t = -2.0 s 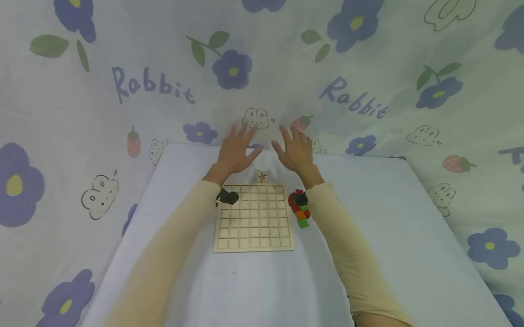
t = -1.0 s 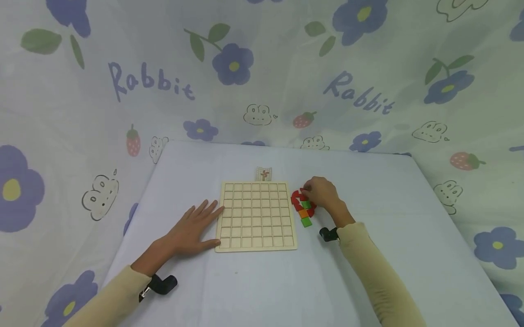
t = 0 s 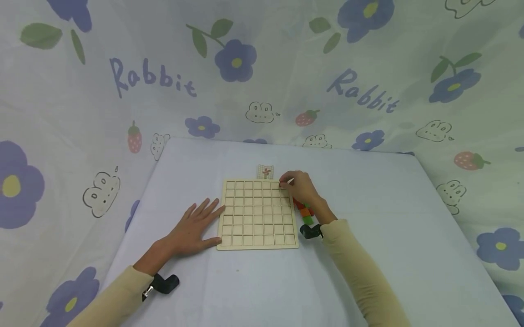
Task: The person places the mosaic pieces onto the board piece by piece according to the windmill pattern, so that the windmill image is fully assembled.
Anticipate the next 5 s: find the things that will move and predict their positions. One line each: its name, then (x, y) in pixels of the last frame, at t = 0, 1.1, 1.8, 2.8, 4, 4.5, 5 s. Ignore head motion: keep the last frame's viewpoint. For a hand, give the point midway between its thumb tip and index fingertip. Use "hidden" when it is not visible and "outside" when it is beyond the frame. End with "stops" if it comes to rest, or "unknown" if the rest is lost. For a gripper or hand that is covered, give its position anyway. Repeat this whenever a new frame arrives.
red quarter-circle piece: (282, 184) (259, 194) stops
red quarter-circle piece: (313, 195) (313, 195) (313, 195) (314, 194) (306, 191) (285, 190) (273, 190)
right hand: (275, 184) (253, 193) (266, 192) (310, 194) (299, 190) (278, 191) (268, 190)

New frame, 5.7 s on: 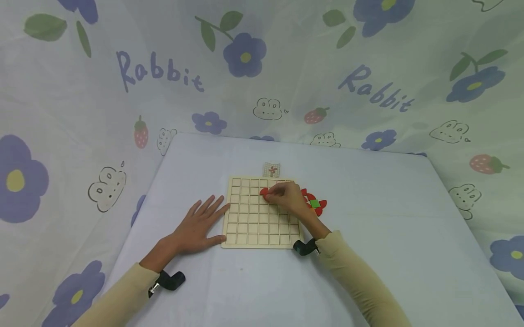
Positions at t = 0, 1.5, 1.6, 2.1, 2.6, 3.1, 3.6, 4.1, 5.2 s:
red quarter-circle piece: (304, 192) (304, 192) (304, 192) (302, 192) (304, 193) (305, 192) (303, 193) (287, 193) (274, 201)
right hand: (261, 197) (265, 197) (271, 195) (294, 193) (299, 195) (300, 194) (301, 193) (284, 191) (270, 199)

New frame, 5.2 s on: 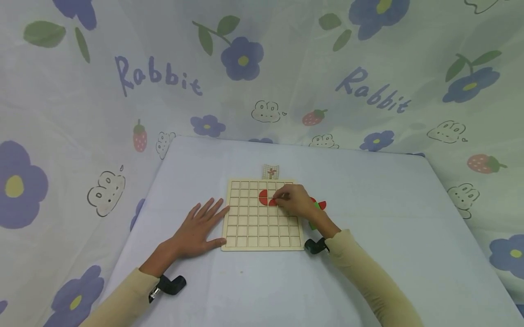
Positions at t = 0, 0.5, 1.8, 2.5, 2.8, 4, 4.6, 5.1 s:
red quarter-circle piece: hidden hidden (303, 204) (289, 200) (284, 201) stops
right hand: (269, 201) (283, 196) (299, 206) (285, 200) (280, 201) (294, 201) (316, 208) (321, 212)

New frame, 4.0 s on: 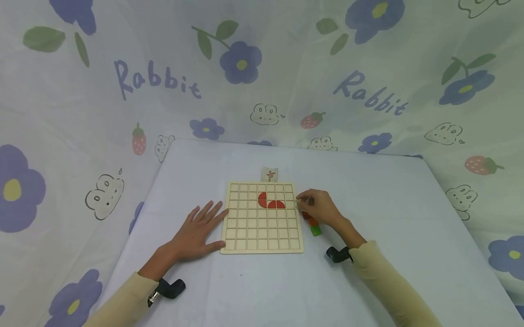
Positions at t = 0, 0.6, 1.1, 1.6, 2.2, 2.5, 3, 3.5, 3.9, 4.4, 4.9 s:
red quarter-circle piece: hidden (322, 206) (324, 213) (324, 219) (306, 201) (296, 198) (278, 209) (270, 213) stops
right hand: (293, 203) (315, 210) (320, 214) (321, 221) (299, 204) (289, 199) (274, 209) (266, 214) (265, 213) (283, 209) (303, 200)

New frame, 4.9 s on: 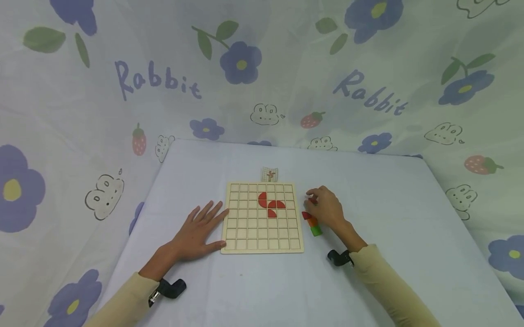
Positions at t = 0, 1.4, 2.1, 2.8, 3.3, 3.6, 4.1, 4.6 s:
red quarter-circle piece: (312, 201) (302, 205) (275, 221) stops
right hand: (303, 200) (296, 204) (272, 222) (268, 224) (270, 219) (287, 209) (305, 211) (301, 219)

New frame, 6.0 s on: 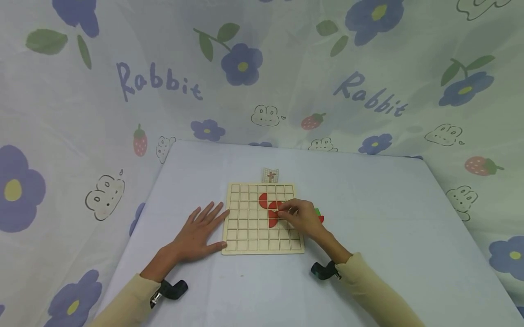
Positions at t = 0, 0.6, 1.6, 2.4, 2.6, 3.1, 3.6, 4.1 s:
red quarter-circle piece: (280, 213) (264, 211) stops
red quarter-circle piece: (322, 219) (322, 219) (322, 219) (321, 219) (321, 219) (321, 219) (323, 218) (304, 211)
right hand: (274, 215) (259, 211) (257, 217) (302, 212) (308, 213) (316, 219) (315, 221) (295, 214)

